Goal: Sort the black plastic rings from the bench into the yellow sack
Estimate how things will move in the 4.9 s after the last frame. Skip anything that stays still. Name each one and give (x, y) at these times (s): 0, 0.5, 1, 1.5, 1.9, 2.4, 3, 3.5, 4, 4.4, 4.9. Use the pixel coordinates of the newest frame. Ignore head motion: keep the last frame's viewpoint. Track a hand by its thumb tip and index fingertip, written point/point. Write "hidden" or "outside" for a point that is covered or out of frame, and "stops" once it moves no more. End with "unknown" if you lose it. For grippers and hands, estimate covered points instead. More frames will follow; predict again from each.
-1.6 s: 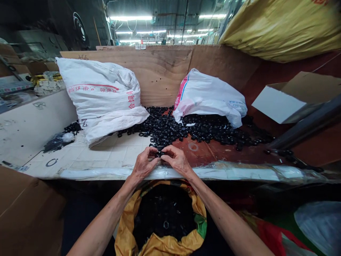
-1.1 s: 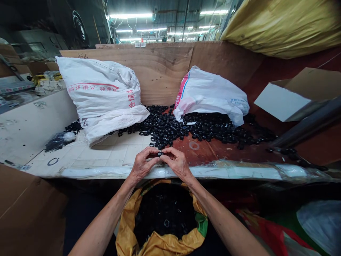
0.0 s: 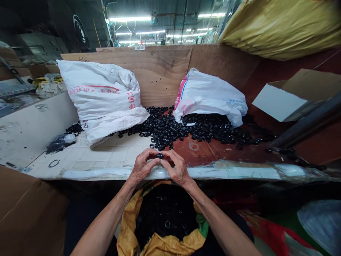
black plastic ring: (160, 156) (161, 165) (160, 168) (161, 173) hidden hidden hidden hidden hidden hidden hidden
black plastic ring: hidden hidden hidden hidden (152, 146) (154, 152) (158, 155) (158, 156) (160, 157) (160, 158) (159, 155)
black plastic ring: hidden hidden hidden hidden (171, 148) (164, 151) (161, 155) hidden hidden hidden hidden
left hand: (159, 159)/(159, 156) (161, 170)/(160, 165) (159, 172)/(158, 168) (160, 178)/(161, 173) (152, 151)/(149, 147) (154, 155)/(155, 150) (158, 158)/(157, 155) stops
right hand: (163, 160)/(161, 157) (165, 166)/(163, 166) (164, 170)/(161, 170) (164, 172)/(164, 175) (172, 154)/(172, 149) (166, 153)/(162, 150) (162, 157)/(160, 154) (163, 157)/(158, 155) (162, 156)/(162, 153) (163, 155)/(163, 163) (161, 159)/(164, 163)

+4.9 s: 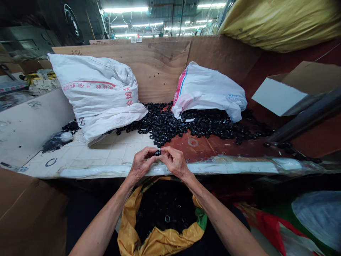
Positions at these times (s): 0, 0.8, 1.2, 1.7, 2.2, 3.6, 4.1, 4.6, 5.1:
black plastic ring: (158, 152) (160, 173) hidden hidden hidden hidden hidden hidden hidden
left hand: (158, 157)/(157, 153) (155, 167)/(156, 166) (148, 143)/(150, 137) (145, 125)/(137, 120) (155, 136)/(153, 133) (157, 152)/(156, 148) (157, 153)/(157, 149) stops
right hand: (160, 156)/(163, 160) (160, 160)/(165, 167) (158, 149)/(158, 146) (158, 149)/(159, 146) (162, 148)/(161, 145) (160, 151)/(159, 148) (159, 149)/(159, 154) stops

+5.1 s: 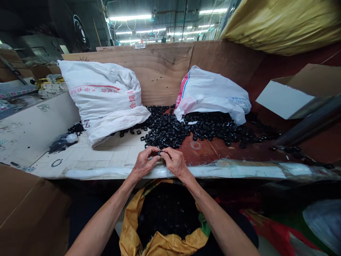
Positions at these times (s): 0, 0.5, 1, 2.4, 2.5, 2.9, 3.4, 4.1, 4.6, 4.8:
black plastic ring: (160, 152) (159, 153) (159, 164) hidden hidden hidden hidden hidden hidden hidden
left hand: (159, 157)/(160, 153) (159, 156)/(160, 152) (159, 166)/(160, 162) (156, 157)/(154, 152) stops
right hand: (163, 152)/(161, 155) (162, 152)/(165, 159) (163, 161)/(162, 165) (163, 153)/(159, 151) (162, 154)/(158, 148) (160, 154)/(158, 148) (159, 155)/(158, 152) (159, 154)/(157, 154) (158, 154)/(157, 155) (158, 153)/(159, 160)

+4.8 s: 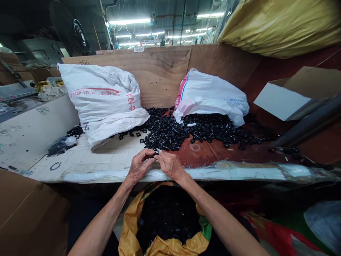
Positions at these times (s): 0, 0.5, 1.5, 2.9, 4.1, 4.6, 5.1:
black plastic ring: (156, 153) (156, 156) (155, 156) (155, 171) hidden hidden hidden
left hand: (155, 160)/(155, 155) (156, 160)/(155, 155) (155, 160)/(154, 155) (153, 176)/(154, 171) (151, 160)/(153, 155) (153, 160)/(150, 153) (153, 161)/(153, 158)
right hand: (157, 156)/(158, 162) (158, 157)/(158, 158) (157, 157)/(157, 159) (157, 172)/(157, 174) (160, 153)/(160, 153) (156, 157)/(157, 158) (155, 155)/(156, 162)

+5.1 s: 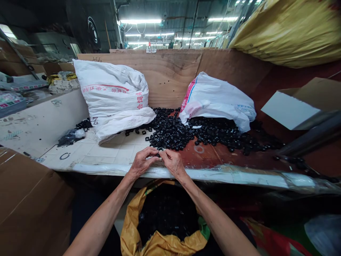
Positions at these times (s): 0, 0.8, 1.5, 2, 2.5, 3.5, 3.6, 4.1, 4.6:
black plastic ring: (159, 154) (158, 153) (163, 177) hidden hidden hidden hidden hidden hidden
left hand: (159, 158)/(158, 155) (158, 156)/(157, 153) (162, 176)/(162, 174) (161, 154)/(162, 151) (163, 155)/(164, 149) (165, 158)/(166, 154) (164, 158)/(166, 156) (163, 159)/(161, 156) (163, 156)/(161, 153)
right hand: (161, 152)/(161, 159) (161, 156)/(159, 156) (163, 163)/(170, 171) (172, 151)/(170, 150) (168, 153)/(166, 150) (167, 151)/(170, 159) (168, 151)/(169, 157) unknown

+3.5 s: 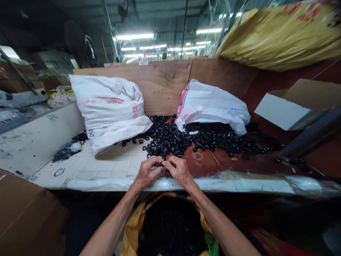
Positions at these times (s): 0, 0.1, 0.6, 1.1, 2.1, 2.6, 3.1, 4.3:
black plastic ring: hidden hidden hidden hidden hidden hidden (150, 157) (158, 162)
left hand: (162, 170)/(164, 166) (161, 170)/(163, 168) (161, 171)/(159, 167) (161, 168)/(158, 164) (160, 171)/(165, 168) (160, 163)/(161, 159) (149, 161)/(151, 154) (158, 166)/(155, 160)

